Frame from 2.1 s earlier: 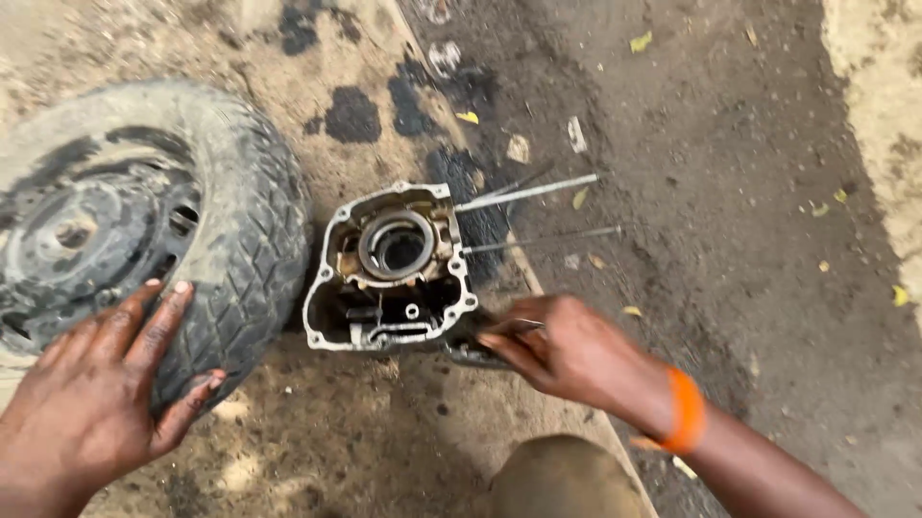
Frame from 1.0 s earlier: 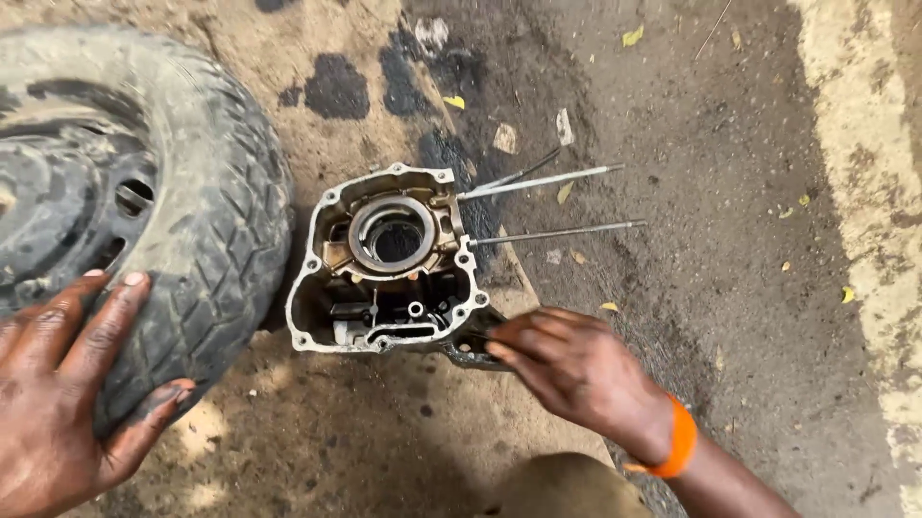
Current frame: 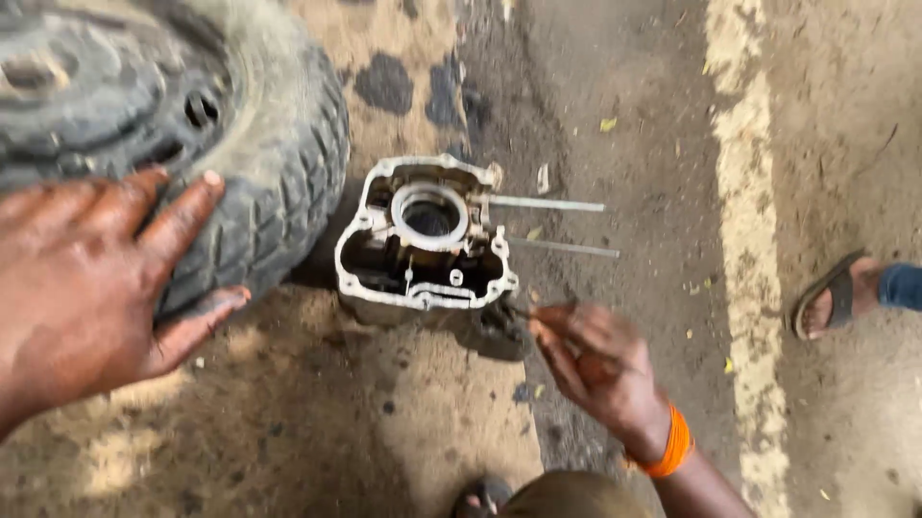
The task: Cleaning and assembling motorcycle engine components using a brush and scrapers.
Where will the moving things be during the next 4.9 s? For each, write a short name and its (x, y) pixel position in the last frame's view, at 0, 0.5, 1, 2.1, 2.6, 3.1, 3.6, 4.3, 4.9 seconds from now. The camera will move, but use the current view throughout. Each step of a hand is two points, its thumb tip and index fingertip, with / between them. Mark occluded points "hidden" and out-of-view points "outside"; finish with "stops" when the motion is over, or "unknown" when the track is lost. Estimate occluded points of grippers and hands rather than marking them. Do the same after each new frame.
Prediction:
flat dark metal scraper blade: (559, 325) (566, 313) (586, 312) (586, 318) (566, 320) (557, 308) (546, 300) (581, 295) (523, 288)
left hand: (228, 299)/(201, 183) (230, 307)/(200, 191) (223, 292)/(189, 180) (212, 289)/(183, 175) (216, 290)/(183, 183) (219, 293)/(184, 179) (212, 300)/(175, 179) (202, 303)/(166, 185) (195, 289)/(167, 173)
right hand: (527, 327)/(527, 313) (536, 329)/(535, 327) (533, 305)/(536, 304) (539, 309)/(546, 304) (527, 312)/(540, 313) (537, 313)/(531, 299) (521, 314)/(517, 309) (534, 305)/(530, 304) (518, 313)/(529, 317)

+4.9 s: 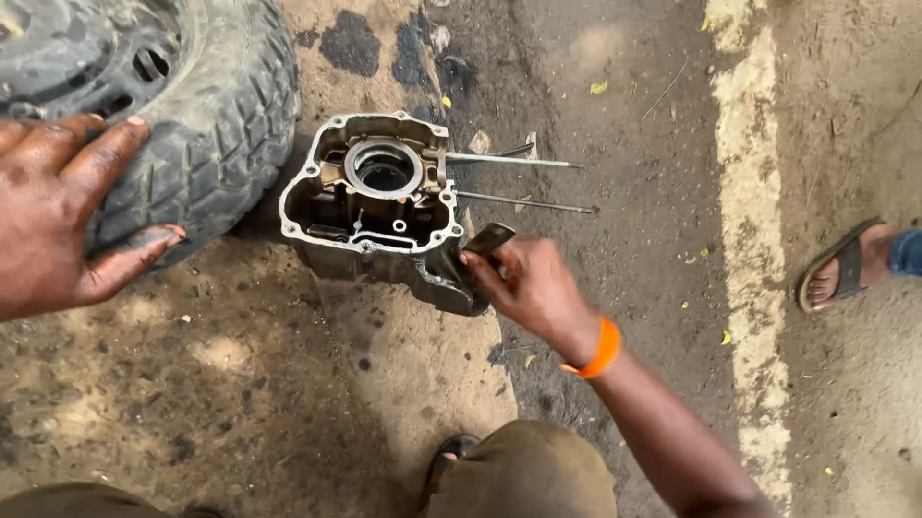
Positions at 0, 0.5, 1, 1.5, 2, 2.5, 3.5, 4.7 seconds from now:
flat dark metal scraper blade: (484, 243) (528, 236) (533, 279) (517, 261) (521, 270) (508, 258) (517, 256) (542, 264)
left hand: (168, 237)/(135, 125) (168, 227)/(140, 125) (110, 223)/(125, 159) (129, 227)/(135, 128) (132, 235)/(124, 126) (162, 238)/(132, 127) (152, 243)/(126, 130) (168, 237)/(135, 121)
right hand: (478, 266)/(491, 272) (489, 263)/(482, 260) (495, 275)/(487, 270) (487, 267)/(485, 272) (493, 274)/(486, 273) (479, 269)/(471, 265) (478, 273)/(472, 261) (497, 279)/(487, 274)

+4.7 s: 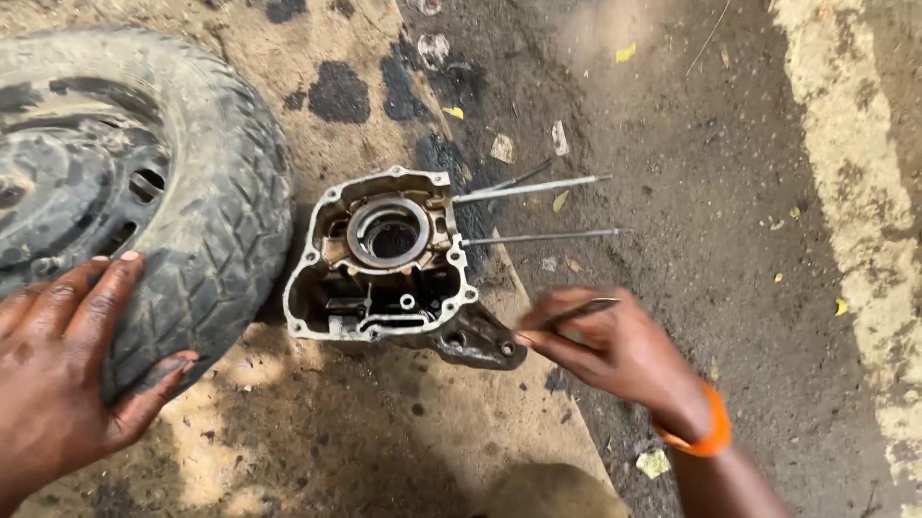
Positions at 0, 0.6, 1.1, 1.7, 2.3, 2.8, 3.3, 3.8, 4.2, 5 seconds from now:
flat dark metal scraper blade: (566, 315) (550, 305) (533, 297) (547, 290) (515, 319) (451, 341) (403, 357) (366, 369) (369, 350) (349, 348)
left hand: (181, 360)/(126, 261) (180, 354)/(124, 257) (185, 349)/(123, 246) (160, 375)/(103, 263) (161, 380)/(86, 285) unknown
right hand: (517, 342)/(506, 335) (515, 336)/(517, 342) (507, 325)/(520, 322) (519, 315)/(535, 327) (496, 377)/(522, 367) outside (656, 508)/(676, 484) (341, 387)/(377, 356) (354, 372)/(373, 342) (336, 349)/(365, 323)

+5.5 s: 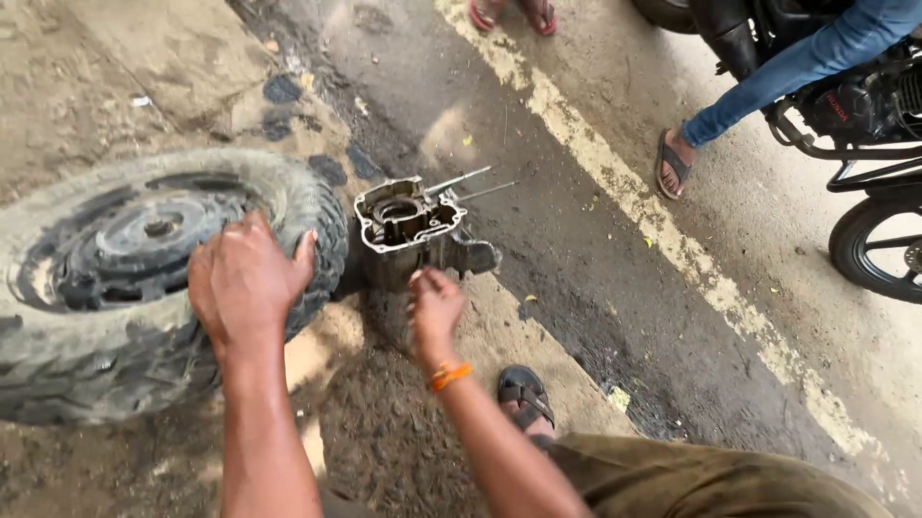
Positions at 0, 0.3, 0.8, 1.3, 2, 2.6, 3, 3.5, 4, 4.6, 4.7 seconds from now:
flat dark metal scraper blade: (421, 270) (444, 261) (446, 317) (446, 299) (451, 277) (445, 284) (441, 282) (441, 292) (441, 281) (439, 290) (438, 267)
right hand: (416, 277)/(417, 272) (437, 274)/(440, 260) (441, 305)/(445, 287) (435, 302)/(449, 280) (439, 284)/(447, 259) (435, 294)/(444, 271) (431, 285)/(445, 263) (429, 284)/(441, 262) (432, 293)/(447, 270) (431, 277)/(447, 256) (425, 273)/(443, 253)

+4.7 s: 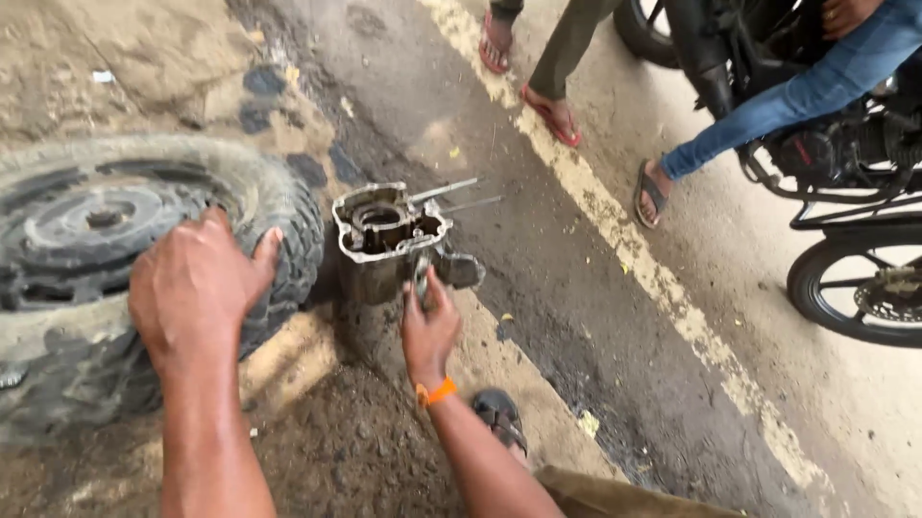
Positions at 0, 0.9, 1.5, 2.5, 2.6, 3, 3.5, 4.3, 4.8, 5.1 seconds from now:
flat dark metal scraper blade: (422, 283) (408, 303) (377, 325) (392, 318) (392, 316) (397, 309) (402, 308) (364, 337) (330, 317) (385, 331)
left hand: (274, 242)/(207, 249) (276, 246)/(213, 243) (279, 245)/(213, 245) (277, 244)/(211, 241) (279, 243)/(212, 240) (282, 244)/(213, 243) (277, 243)/(214, 242) (279, 228)/(228, 218) (219, 406)/(120, 279) (161, 421)/(158, 304)
right hand: (408, 288)/(427, 268) (413, 274)/(427, 265) (397, 290)/(409, 280) (403, 298)/(415, 288) (401, 296)/(413, 286) (399, 289)/(414, 276) (408, 278)/(422, 267) (365, 354)/(374, 325) (344, 327)/(339, 322) (378, 336)/(382, 319)

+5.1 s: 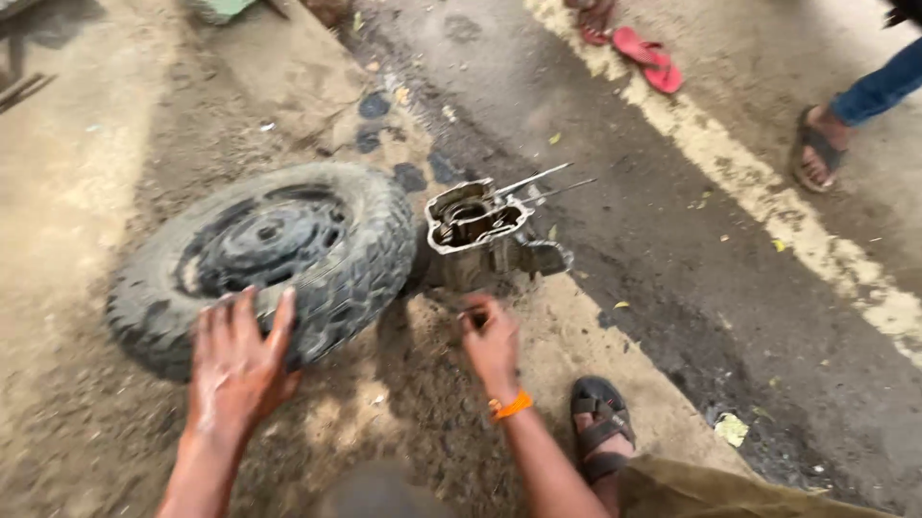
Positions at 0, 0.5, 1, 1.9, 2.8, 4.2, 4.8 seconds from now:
flat dark metal scraper blade: (470, 312) (509, 278) (475, 288) (474, 293) (428, 312) (447, 311) (460, 303)
left hand: (296, 375)/(286, 288) (370, 220)/(320, 144) (367, 298)/(314, 273) (369, 291)/(304, 284) (336, 315)/(287, 293) (344, 306)/(301, 288) (355, 285)/(297, 280)
right hand: (464, 316)/(467, 302) (493, 279)/(489, 275) (453, 283)/(453, 285) (449, 292)/(452, 289) (433, 307)/(431, 301) (447, 308)/(449, 299) (432, 297)/(430, 290)

